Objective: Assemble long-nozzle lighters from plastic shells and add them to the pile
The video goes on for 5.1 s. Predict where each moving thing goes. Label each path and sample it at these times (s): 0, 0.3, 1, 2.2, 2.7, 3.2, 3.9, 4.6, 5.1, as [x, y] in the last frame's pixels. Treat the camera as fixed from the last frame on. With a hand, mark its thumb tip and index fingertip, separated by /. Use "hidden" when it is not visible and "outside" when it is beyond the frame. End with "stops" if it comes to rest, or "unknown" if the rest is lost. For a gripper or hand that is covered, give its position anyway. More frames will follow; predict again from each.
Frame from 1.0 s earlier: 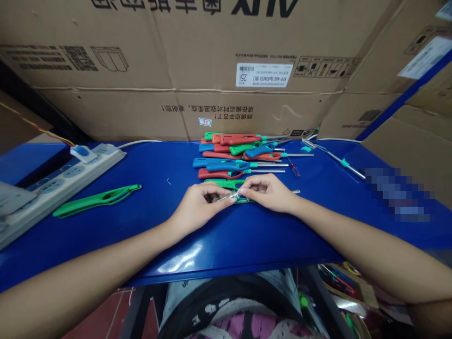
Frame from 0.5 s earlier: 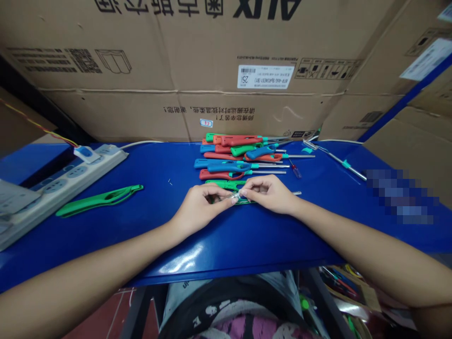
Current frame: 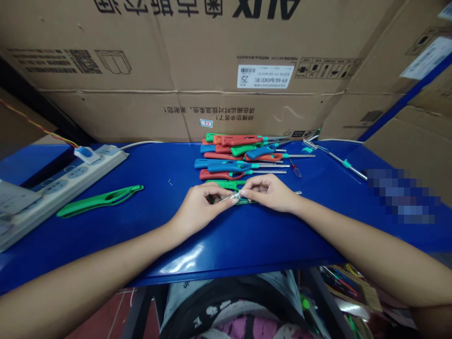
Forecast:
green long-nozzle lighter body: [242, 201] [242, 201] [242, 201] [239, 200] [237, 201] [234, 202] stops
small silvery lighter component: [234, 196] [233, 191] [236, 194] [229, 200] stops
left hand: [237, 201]/[235, 198] [235, 199]/[234, 193] [236, 200]/[235, 198] [222, 206]/[225, 205] [223, 206]/[223, 206] [224, 205]/[222, 209] [220, 206]/[220, 208] stops
right hand: [238, 196]/[244, 198] [241, 185]/[247, 191] [239, 193]/[246, 195] [240, 190]/[239, 190] [241, 198]/[238, 196] [236, 199]/[235, 196] [234, 198]/[234, 197] [236, 204]/[231, 202] [237, 204]/[230, 205]

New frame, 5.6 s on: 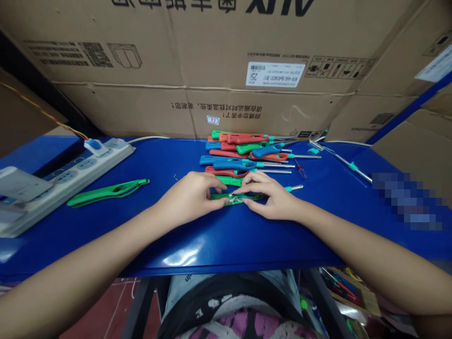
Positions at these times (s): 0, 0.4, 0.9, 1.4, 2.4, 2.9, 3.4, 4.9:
green long-nozzle lighter body: [237, 198] [239, 198] [243, 197] [244, 197] [245, 200] [243, 202] [241, 201] [242, 189]
green shell cover half: [230, 181] [230, 181] [230, 181] [233, 181] [242, 178] [241, 188] [239, 197] [242, 188]
left hand: [228, 201]/[227, 194] [234, 205]/[240, 200] [232, 204]/[244, 202] [232, 204]/[245, 202] [233, 190]/[239, 177] [233, 197]/[237, 186] [228, 205]/[233, 197] [232, 193]/[232, 187]
right hand: [246, 199]/[235, 197] [250, 202]/[247, 201] [256, 202]/[249, 204] [257, 188]/[250, 187] [256, 172]/[260, 177] [251, 197]/[245, 182] [251, 205]/[245, 193] [250, 194]/[250, 190]

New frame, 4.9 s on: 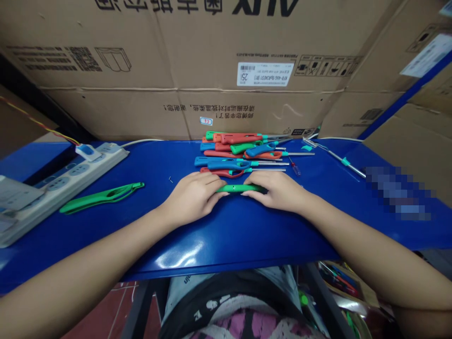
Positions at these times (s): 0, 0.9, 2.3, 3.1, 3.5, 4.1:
green long-nozzle lighter body: [237, 189] [235, 184] [233, 176] [231, 186] [228, 187] [228, 190]
green shell cover half: [237, 187] [234, 183] [232, 175] [231, 185] [228, 185] [228, 188]
left hand: [227, 193]/[226, 188] [226, 193]/[231, 175] [218, 185]/[216, 182] [224, 194]/[224, 187] [226, 194]/[218, 197] [227, 199]/[221, 196]
right hand: [245, 194]/[244, 189] [254, 179]/[244, 178] [264, 171]/[261, 164] [247, 188]/[244, 183] [248, 188]/[248, 186] [249, 189]/[249, 189]

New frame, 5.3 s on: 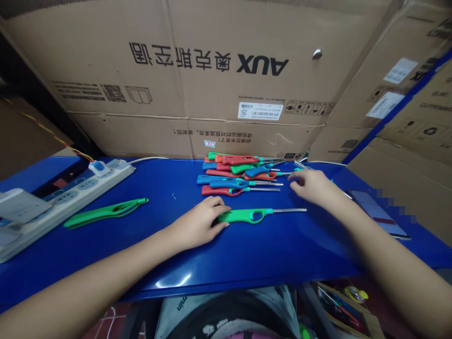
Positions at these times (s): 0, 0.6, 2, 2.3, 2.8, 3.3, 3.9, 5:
small screwdriver with translucent red-purple handle: [298, 180] [213, 187] [252, 180] [250, 181] [249, 183] [256, 181] [262, 180] [251, 188]
left hand: [229, 223]/[233, 212] [235, 228]/[239, 215] [215, 187]/[222, 190] [215, 188]/[221, 191] [218, 190]/[221, 191] [231, 199]/[228, 199] [238, 217]/[237, 217] [241, 221]/[239, 223]
right hand: [293, 183]/[288, 180] [215, 185]/[211, 183] [259, 175]/[256, 176] [258, 176]/[254, 177] [255, 177]/[252, 179] [259, 170]/[254, 176] [264, 172]/[260, 168] [243, 195]/[237, 173]

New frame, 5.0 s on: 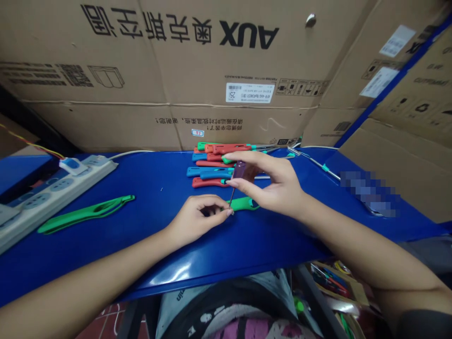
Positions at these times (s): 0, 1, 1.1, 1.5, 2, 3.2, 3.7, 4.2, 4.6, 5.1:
green shell cover half: [242, 203] [235, 206] stops
small screwdriver with translucent red-purple handle: [239, 176] [234, 179] [233, 180] [233, 181] [233, 183] [232, 195] [229, 197] [228, 195] [228, 191] [229, 190]
left hand: [233, 212]/[232, 214] [226, 218]/[230, 202] [227, 218]/[231, 204] [228, 218]/[231, 209] [228, 218]/[229, 211] [229, 219]/[230, 210] stops
right hand: [232, 185]/[224, 161] [231, 188]/[227, 158] [230, 189]/[225, 160] [230, 191]/[222, 164] [229, 191]/[220, 168] [225, 195]/[220, 186] [228, 198]/[214, 189] [229, 194]/[212, 187] [231, 192]/[213, 185] [229, 190]/[214, 183]

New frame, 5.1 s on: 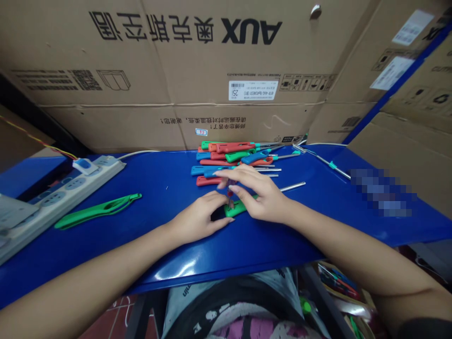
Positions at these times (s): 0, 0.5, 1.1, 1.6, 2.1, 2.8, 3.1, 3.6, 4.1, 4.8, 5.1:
small screwdriver with translucent red-purple handle: [232, 187] [233, 187] [234, 190] [232, 191] [229, 189] [231, 195] [231, 195] [233, 195] [229, 195] [232, 197] [231, 193]
right hand: [232, 188]/[216, 181] [231, 188]/[222, 184] [228, 194]/[224, 189] [230, 194]/[219, 182] [232, 189]/[217, 184] [226, 205]/[215, 196] [226, 204]/[215, 196] [226, 207]/[219, 198] [228, 201]/[214, 191] [229, 204]/[221, 193] [232, 194]/[218, 189]

